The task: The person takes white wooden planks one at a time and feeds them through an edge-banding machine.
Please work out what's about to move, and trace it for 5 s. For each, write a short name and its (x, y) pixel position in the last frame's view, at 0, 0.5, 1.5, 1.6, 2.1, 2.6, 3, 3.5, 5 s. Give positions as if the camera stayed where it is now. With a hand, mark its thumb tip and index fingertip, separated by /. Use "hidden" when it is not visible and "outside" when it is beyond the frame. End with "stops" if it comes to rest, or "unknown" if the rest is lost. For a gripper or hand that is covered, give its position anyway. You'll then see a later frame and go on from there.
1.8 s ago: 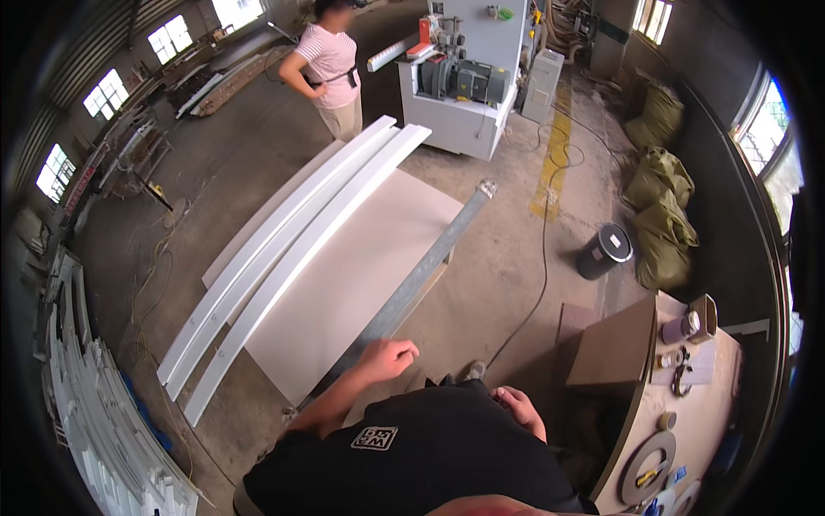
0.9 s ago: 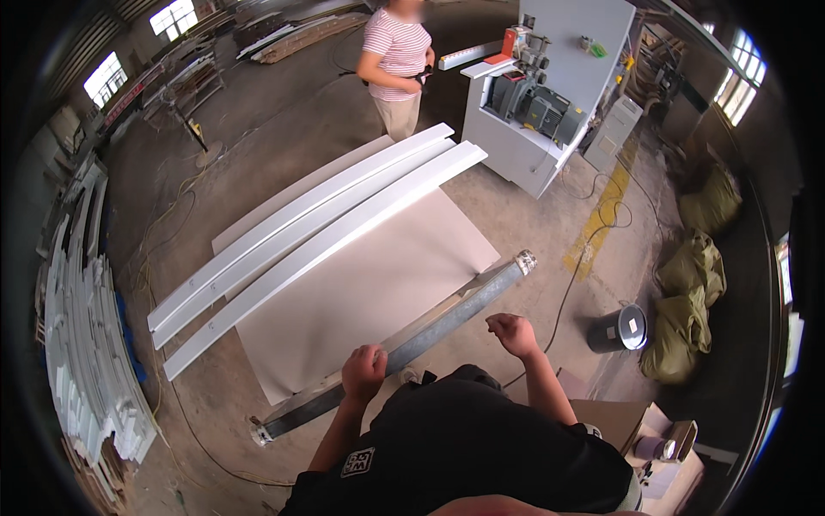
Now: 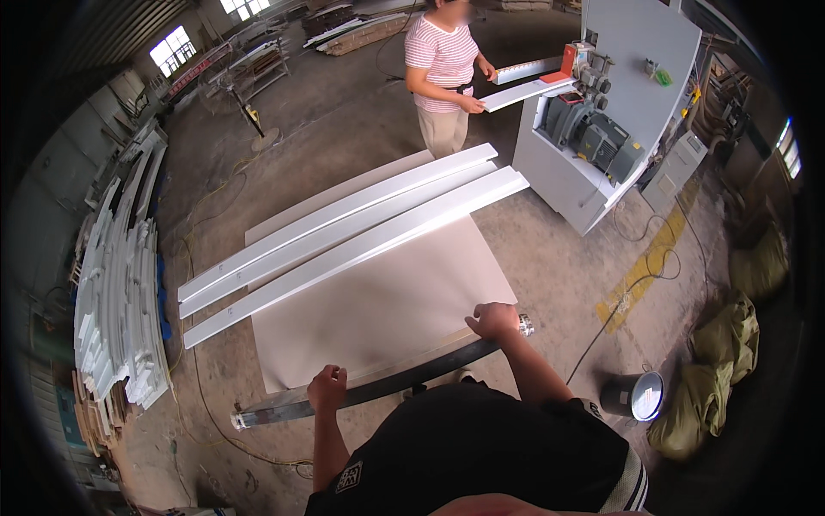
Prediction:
right hand: (470, 320)/(479, 317) (464, 317)/(470, 314) (473, 308)/(482, 307) stops

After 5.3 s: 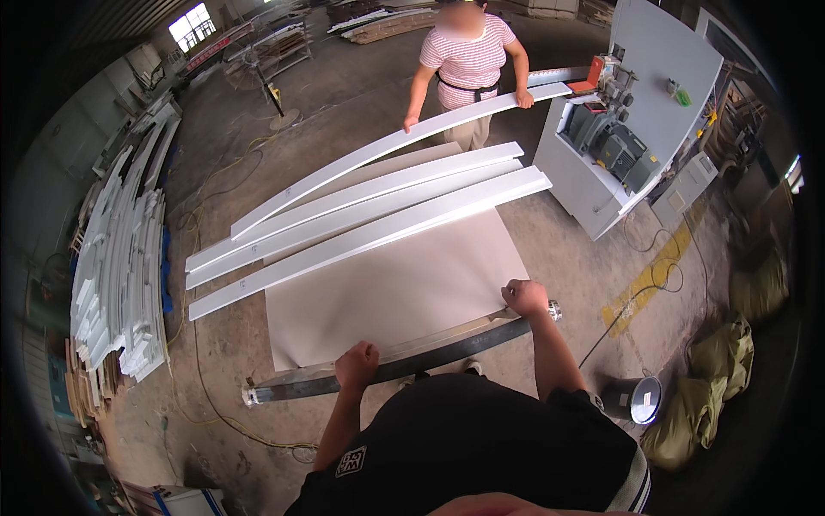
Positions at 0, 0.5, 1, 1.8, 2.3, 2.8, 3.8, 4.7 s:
flat cart with beige top and metal handle: (389, 261) (389, 256) (388, 254) (386, 252) (393, 248) (396, 244) (357, 210) (335, 141)
left hand: (374, 348)/(371, 349) (380, 410)/(379, 406) unknown
right hand: (504, 291)/(511, 293) (505, 291)/(512, 293) (506, 293)/(512, 297) (506, 298)/(513, 302) (506, 295)/(511, 298) (504, 313)/(511, 316) (449, 273)/(455, 280) (381, 184)/(384, 190)

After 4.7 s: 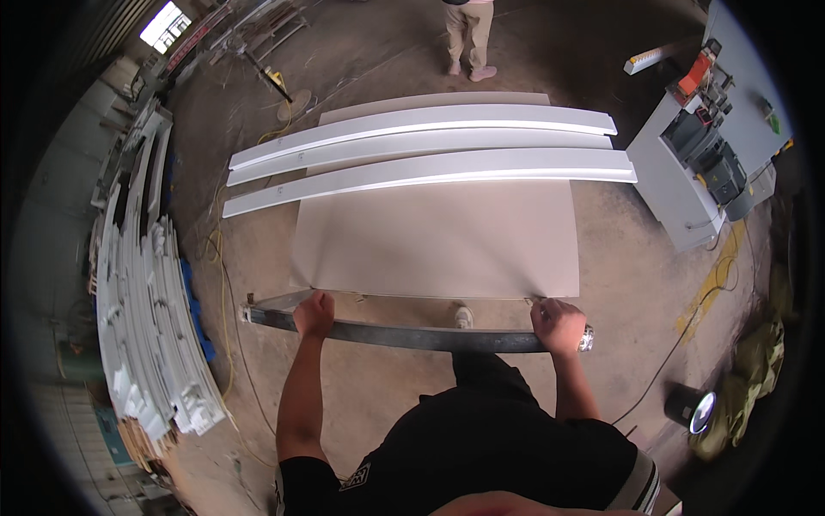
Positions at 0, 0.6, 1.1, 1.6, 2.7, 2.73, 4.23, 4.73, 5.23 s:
flat cart with beige top and metal handle: (436, 201) (404, 100) (398, 49) (415, 18) outside outside outside outside outside
left hand: (328, 294)/(323, 300) (316, 162)/(312, 169) (341, 90)/(337, 96) (356, 51)/(352, 55) outside outside outside outside outside
right hand: (540, 301)/(545, 311) (479, 179)/(486, 189) (474, 100)/(481, 108) (465, 60)/(470, 65) (493, 7)/(496, 10) (494, 5)/(497, 9) outside outside outside

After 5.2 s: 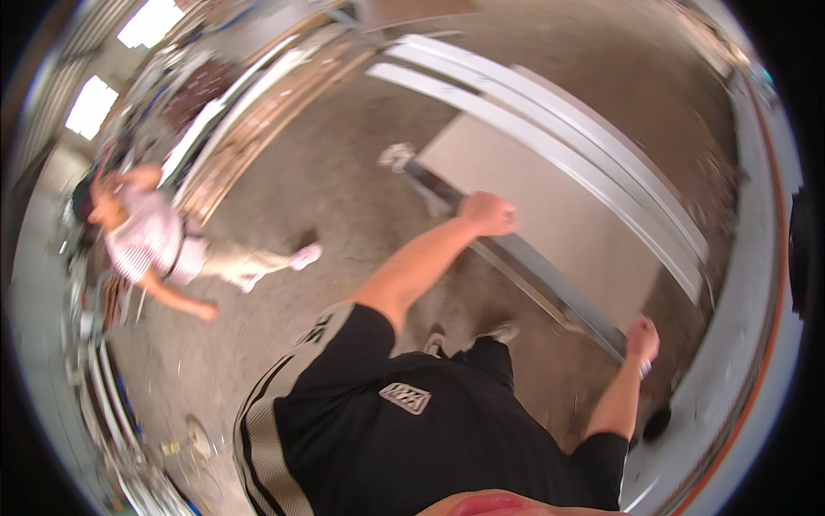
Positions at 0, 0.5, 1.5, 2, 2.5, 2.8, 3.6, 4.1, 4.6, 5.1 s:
flat cart with beige top and metal handle: (552, 193) (605, 111) (637, 36) (643, 26) (643, 18) (645, 15) (652, 0) outside outside outside
left hand: (512, 218)/(504, 217) (575, 123)/(565, 124) (618, 37)/(613, 39) (632, 25)/(628, 27) (635, 16)/(633, 17) (637, 12)/(634, 13) outside outside outside outside
right hand: (644, 316)/(641, 322) (682, 213)/(681, 226) (691, 97)/(693, 106) (693, 76)/(694, 83) (690, 60)/(691, 66) (686, 53)/(688, 58) (682, 28)/(684, 31) (677, 17)/(678, 20) (679, 13)/(681, 16) (680, 10)/(681, 13)

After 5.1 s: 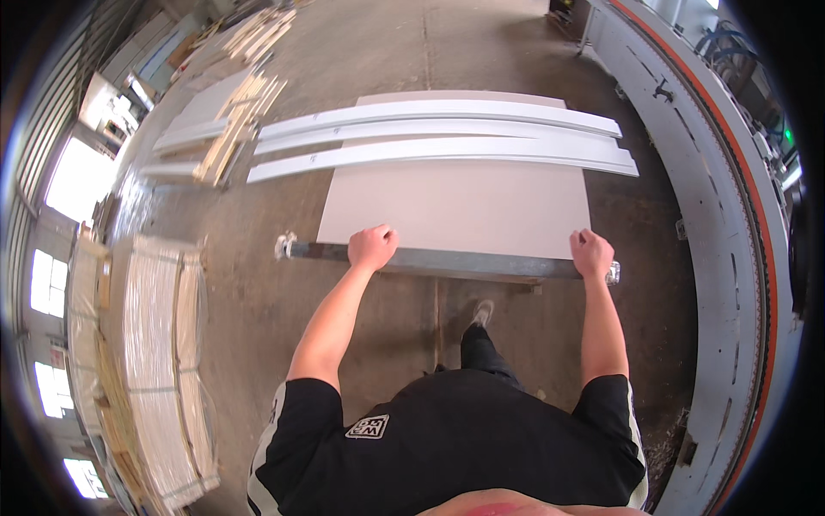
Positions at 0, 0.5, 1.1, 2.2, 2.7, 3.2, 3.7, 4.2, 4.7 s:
flat cart with beige top and metal handle: (458, 178) (462, 103) (461, 47) (466, 3) outside outside outside outside outside
left hand: (393, 233)/(387, 239) (414, 100)/(409, 107) (419, 32)/(415, 37) outside outside outside outside outside outside
right hand: (574, 234)/(580, 244) (563, 113)/(570, 123) (527, 36)/(531, 41) outside outside (507, 13)/(507, 16) (503, 5)/(503, 8) outside (521, 0)/(520, 1)

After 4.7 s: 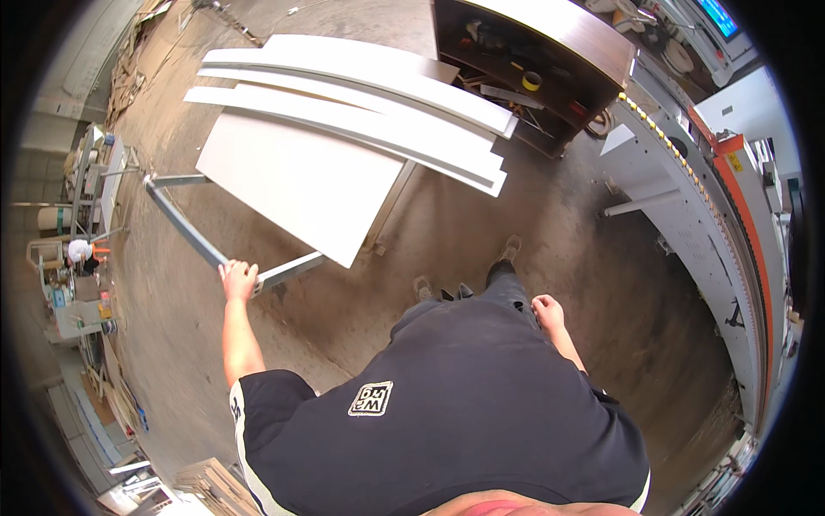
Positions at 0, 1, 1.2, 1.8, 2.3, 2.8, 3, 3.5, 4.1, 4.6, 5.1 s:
flat cart with beige top and metal handle: (329, 144) (338, 115) stops
long white wooden plank: (367, 71) (388, 103) (381, 98) (457, 100) (522, 80) (541, 72) (524, 83) (536, 77) (548, 87) (553, 78) (540, 84)
left hand: (255, 269)/(249, 275) (487, 285)/(486, 287) (478, 246)/(479, 251) (484, 75)/(489, 79) (571, 61)/(568, 60) (565, 47)/(558, 45) (538, 28)/(545, 15) (538, 25)/(550, 15) (568, 39)/(580, 30) (598, 58)/(600, 50) (522, 16)/(522, 25)
right hand: (536, 301)/(534, 304) (501, 144)/(503, 119) (503, 143)/(504, 123) (669, 178)/(670, 157) (699, 189)/(708, 176) (689, 156)/(694, 150) (671, 130)/(673, 135) (645, 96)/(637, 100) (664, 116)/(656, 120) (665, 116)/(656, 121) (624, 77)/(618, 83)

